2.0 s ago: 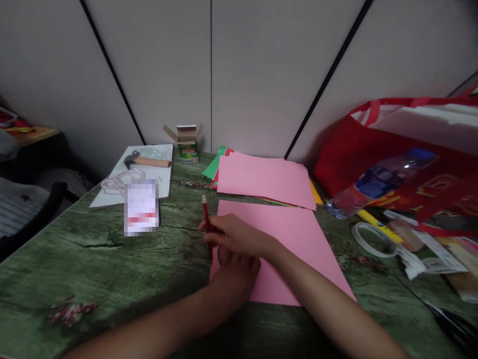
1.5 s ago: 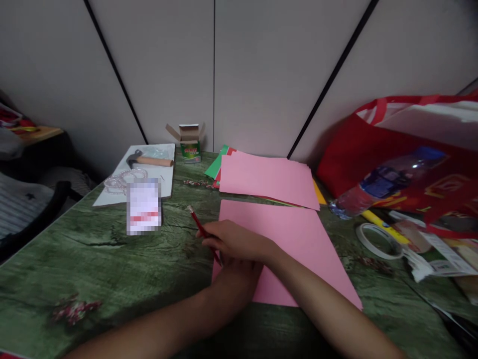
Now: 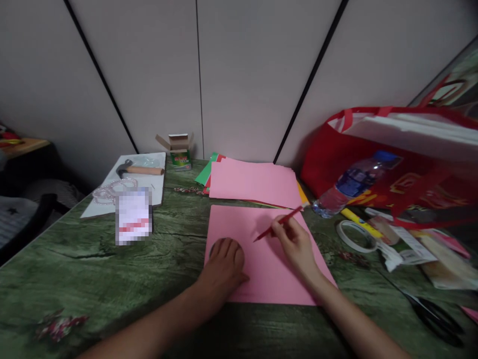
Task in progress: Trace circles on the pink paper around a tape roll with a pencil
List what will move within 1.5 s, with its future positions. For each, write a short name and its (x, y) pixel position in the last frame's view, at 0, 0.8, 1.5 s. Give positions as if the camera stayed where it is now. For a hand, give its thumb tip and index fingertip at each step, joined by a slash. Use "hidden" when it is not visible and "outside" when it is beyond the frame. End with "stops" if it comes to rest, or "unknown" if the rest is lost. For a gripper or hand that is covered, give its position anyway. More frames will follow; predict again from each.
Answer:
red pencil: (281, 222) (278, 280) (302, 232)
thin tape roll: (223, 254) (193, 222) (188, 228)
pink paper sheet: (263, 253) (263, 251) (259, 223)
left hand: (245, 274)/(241, 254) (202, 227)/(195, 204) (197, 234)/(192, 213)
right hand: (272, 225)/(271, 229) (267, 297)/(261, 276) (291, 227)/(289, 237)

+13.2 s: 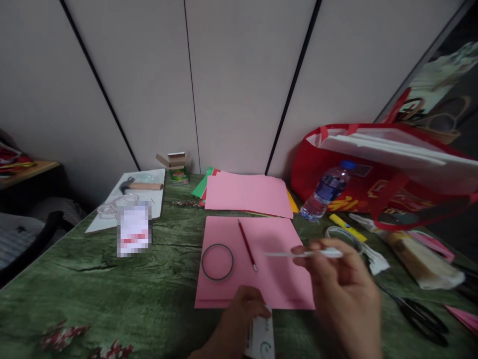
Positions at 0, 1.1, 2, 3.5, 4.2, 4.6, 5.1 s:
white drinking straw: (306, 254) (278, 266) (275, 275) (287, 282) (262, 269) (311, 261) (351, 354)
right hand: (314, 260)/(312, 248) (272, 253)/(274, 265) (295, 264)/(287, 265) (270, 284)/(269, 273) (314, 242)/(307, 246) (321, 260)/(316, 273) (356, 347)/(341, 353)

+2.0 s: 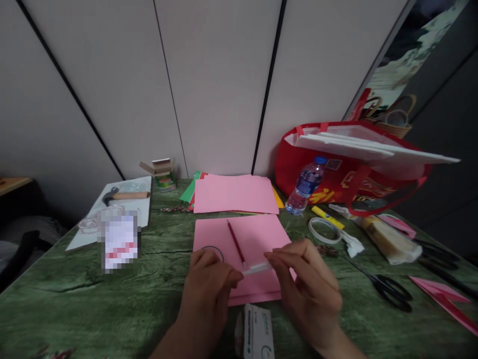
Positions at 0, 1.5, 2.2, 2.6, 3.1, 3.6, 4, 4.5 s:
small white drink carton: (258, 332) (258, 332) (258, 332) (258, 332) (263, 339) (264, 342) (259, 336) (260, 334)
white drinking straw: (255, 269) (266, 274) (245, 265) (287, 252) (319, 329) (307, 356) outside outside
left hand: (232, 268)/(237, 289) (243, 280)/(238, 313) (219, 276)/(227, 295) (226, 284)/(235, 295) outside/(267, 308) outside/(260, 320) outside/(261, 295) (267, 351)/(258, 295)
right hand: (273, 257)/(265, 258) (252, 278)/(251, 268) (291, 234)/(287, 239) (295, 250)/(292, 263) (324, 323)/(311, 330) (304, 349)/(294, 358) outside (282, 356)/(259, 345)

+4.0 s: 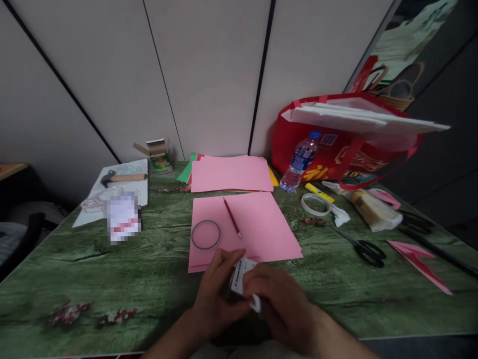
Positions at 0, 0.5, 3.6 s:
small white drink carton: (243, 278) (245, 279) (251, 251)
white drinking straw: (255, 302) (261, 311) (272, 292)
left hand: (261, 303)/(248, 253) (253, 296)/(246, 253) (271, 273)/(258, 247)
right hand: (262, 299)/(250, 305) (262, 294)/(242, 285) (258, 283)/(246, 227)

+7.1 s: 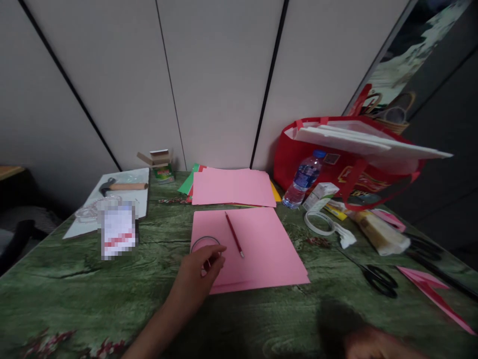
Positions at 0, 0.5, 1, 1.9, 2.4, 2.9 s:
red pencil: (235, 234) (235, 234) (235, 234) (225, 202) (236, 225) (247, 237)
thin tape roll: (205, 250) (205, 250) (205, 250) (208, 254) (210, 258) (222, 248)
pink paper sheet: (243, 245) (243, 245) (243, 245) (243, 245) (241, 253) (252, 271)
left hand: (223, 257)/(227, 253) (210, 260)/(215, 252) (214, 258)/(217, 248) (210, 271)/(212, 230) (210, 275)/(210, 234) (221, 268)/(221, 225)

